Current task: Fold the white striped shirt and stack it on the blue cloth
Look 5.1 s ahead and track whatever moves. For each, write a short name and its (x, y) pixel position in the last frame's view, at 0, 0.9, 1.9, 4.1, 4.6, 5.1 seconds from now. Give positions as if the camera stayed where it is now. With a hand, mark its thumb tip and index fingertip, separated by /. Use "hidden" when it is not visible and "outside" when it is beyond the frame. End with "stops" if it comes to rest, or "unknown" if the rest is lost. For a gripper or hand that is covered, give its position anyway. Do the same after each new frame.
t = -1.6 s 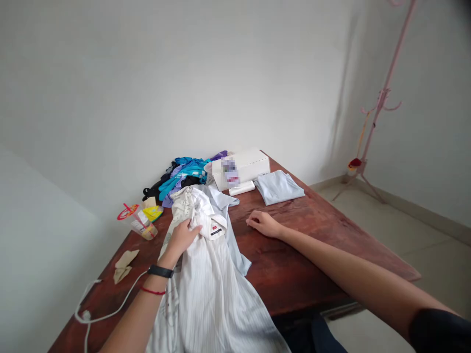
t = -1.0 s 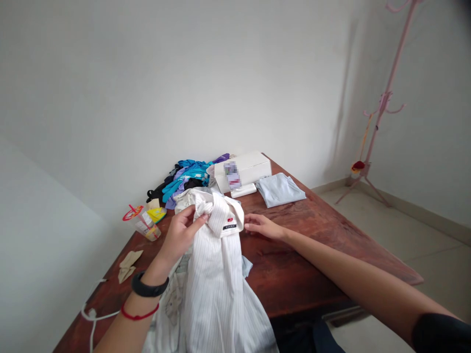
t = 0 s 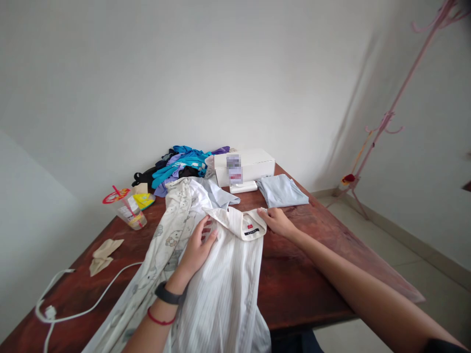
white striped shirt: (230, 284) (258, 279) (256, 280) (249, 282) (277, 305) (364, 334)

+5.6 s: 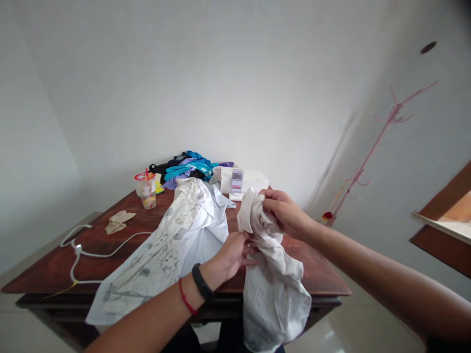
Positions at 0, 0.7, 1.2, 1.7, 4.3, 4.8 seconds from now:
white striped shirt: (274, 279) (254, 263) (255, 255) (236, 263) stops
left hand: (258, 235)/(260, 238) (177, 203)/(185, 197) (180, 186)/(186, 186) (197, 219)/(199, 212) (136, 248)/(140, 238) (132, 236)/(125, 238)
right hand: (259, 206)/(259, 206) (308, 228)/(301, 226) (311, 201)/(307, 204) (262, 224)/(263, 222) (278, 258)/(288, 264) (278, 256)/(288, 263)

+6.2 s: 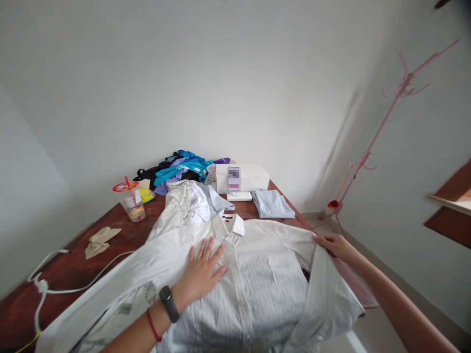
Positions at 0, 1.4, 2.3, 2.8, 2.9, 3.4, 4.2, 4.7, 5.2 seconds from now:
white striped shirt: (241, 282) (236, 266) (237, 279) (235, 278) (235, 278) (236, 276) (237, 273) (238, 271) (246, 279)
left hand: (223, 267)/(223, 246) (220, 208)/(218, 198) (208, 275)/(212, 253) stops
right hand: (312, 234)/(324, 247) (241, 205)/(240, 203) (278, 260)/(272, 245) (303, 272)/(304, 268) (300, 273)/(303, 272) (303, 269)/(308, 278) (294, 230)/(299, 235) (289, 226)/(294, 231) (293, 284)/(306, 319)

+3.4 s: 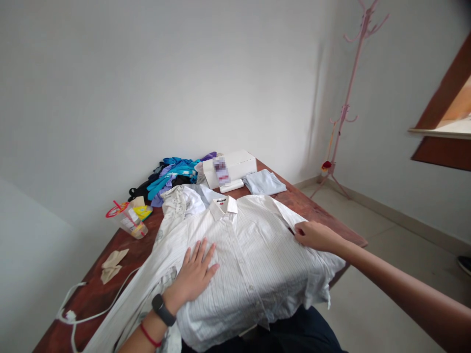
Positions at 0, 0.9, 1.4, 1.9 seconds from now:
right hand: (299, 235)/(304, 241) (279, 204)/(284, 207) (275, 202)/(281, 205) (282, 251)/(299, 276)

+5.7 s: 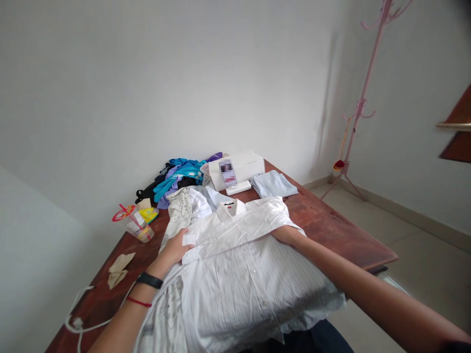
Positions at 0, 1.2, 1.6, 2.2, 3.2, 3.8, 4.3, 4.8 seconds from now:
white striped shirt: (247, 267) (250, 254) (247, 253) (244, 253) (250, 260) stops
left hand: (190, 245)/(187, 231) (224, 241)/(222, 227) (224, 244)/(222, 229) (216, 228)/(221, 225) (222, 227)/(227, 230) (221, 228)/(226, 229) (217, 226)/(221, 226) (215, 228)/(217, 224)

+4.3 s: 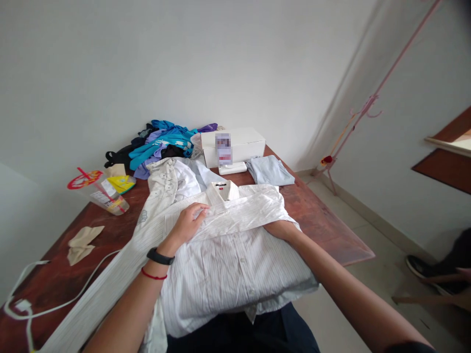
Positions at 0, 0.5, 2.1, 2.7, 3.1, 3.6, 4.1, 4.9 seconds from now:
left hand: (207, 211)/(210, 210) (203, 212)/(206, 207) (219, 234)/(216, 213) stops
right hand: (257, 218)/(259, 201) (257, 218)/(258, 204) (256, 217)/(256, 205) (242, 222)/(233, 211) (253, 207)/(255, 196) (255, 205)/(258, 192) unknown

